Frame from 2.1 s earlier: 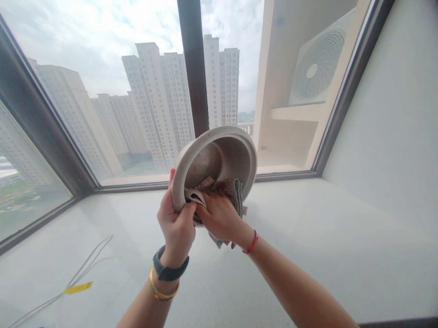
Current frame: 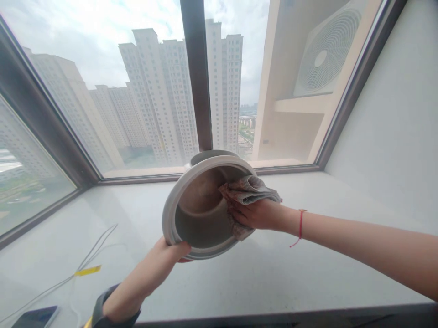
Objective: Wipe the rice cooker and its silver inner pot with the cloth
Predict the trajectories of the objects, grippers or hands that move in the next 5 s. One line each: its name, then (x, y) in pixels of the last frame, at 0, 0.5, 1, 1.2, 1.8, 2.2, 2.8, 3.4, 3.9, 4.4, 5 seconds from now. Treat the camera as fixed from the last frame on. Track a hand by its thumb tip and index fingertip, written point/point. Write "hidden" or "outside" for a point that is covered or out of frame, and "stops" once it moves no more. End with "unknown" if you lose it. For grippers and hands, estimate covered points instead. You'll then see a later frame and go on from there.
silver inner pot: (209, 207) (213, 200) (213, 201) (212, 207) (209, 202) (210, 211) (215, 200) (219, 205) (233, 208) (235, 213) (222, 205)
pink checkered cloth: (246, 199) (253, 212) (254, 198) (256, 202) (244, 211) (245, 204) (237, 225) (253, 221) (236, 211) (218, 200) (230, 208)
left hand: (194, 243)/(197, 235) (200, 225)/(197, 221) (193, 225)/(194, 216) (191, 223)/(191, 214) (201, 235)/(194, 227) (198, 241)/(192, 233) (208, 238)/(203, 225) (198, 232)/(194, 228) (208, 237)/(207, 232) (217, 243)/(210, 241) (206, 242)/(196, 237)
right hand: (240, 211)/(231, 209) (236, 232)/(234, 228) (246, 215)/(240, 212) (248, 217)/(244, 217) (229, 225)/(224, 215) (232, 249)/(225, 201) (218, 241)/(211, 229) (234, 237)/(227, 230) unknown

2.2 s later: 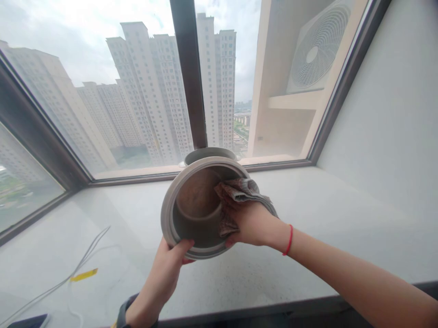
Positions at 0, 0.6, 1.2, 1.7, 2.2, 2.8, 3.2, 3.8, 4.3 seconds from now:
silver inner pot: (206, 208) (211, 197) (215, 202) (228, 204) (231, 209) (218, 202) (226, 214) (237, 233) (214, 229)
pink checkered cloth: (241, 200) (232, 221) (248, 217) (232, 207) (213, 197) (226, 204) (245, 200) (262, 238) (328, 230)
left hand: (194, 238)/(188, 231) (203, 235)/(199, 223) (193, 230)/(189, 226) (204, 234)/(203, 230) (213, 240)/(206, 238) (202, 239)/(192, 234) (201, 240)/(192, 235) (202, 244)/(194, 236) (189, 244)/(182, 234)
right hand: (229, 245)/(221, 198) (214, 237)/(207, 226) (230, 233)/(223, 226) unknown

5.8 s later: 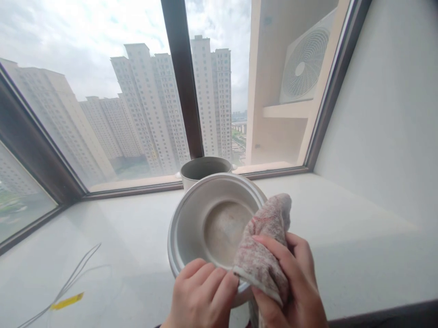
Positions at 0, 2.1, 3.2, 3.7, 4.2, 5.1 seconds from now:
silver inner pot: (219, 235) (199, 210) (191, 232) (191, 230) (191, 229) (283, 190)
pink checkered cloth: (265, 248) (279, 267) (233, 197) (231, 244) (230, 283) (224, 267)
left hand: (227, 281)/(233, 294) (164, 251)/(165, 244) (134, 237)/(152, 231) unknown
right hand: (257, 268)/(259, 238) (296, 236)/(272, 227) (221, 219)/(210, 190) unknown

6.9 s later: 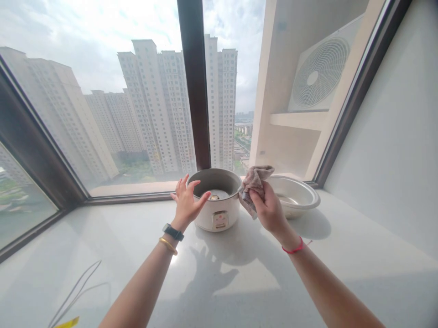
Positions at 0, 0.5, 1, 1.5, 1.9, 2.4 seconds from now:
pink checkered cloth: (254, 187) (235, 216) (244, 241) (242, 234) (244, 190) (209, 185)
white rice cooker: (215, 199) (217, 205) (227, 222) (221, 216) (225, 216) (224, 218)
left hand: (204, 189)/(197, 182) (195, 211)/(170, 205) (192, 221)/(187, 223) (188, 222)/(184, 203) (193, 219)/(192, 198) (189, 215)/(191, 200)
right hand: (250, 191)/(247, 187) (217, 240)/(223, 226) (228, 260)/(231, 257) (215, 255)/(222, 245) (240, 212)/(231, 202) (212, 203)/(196, 209)

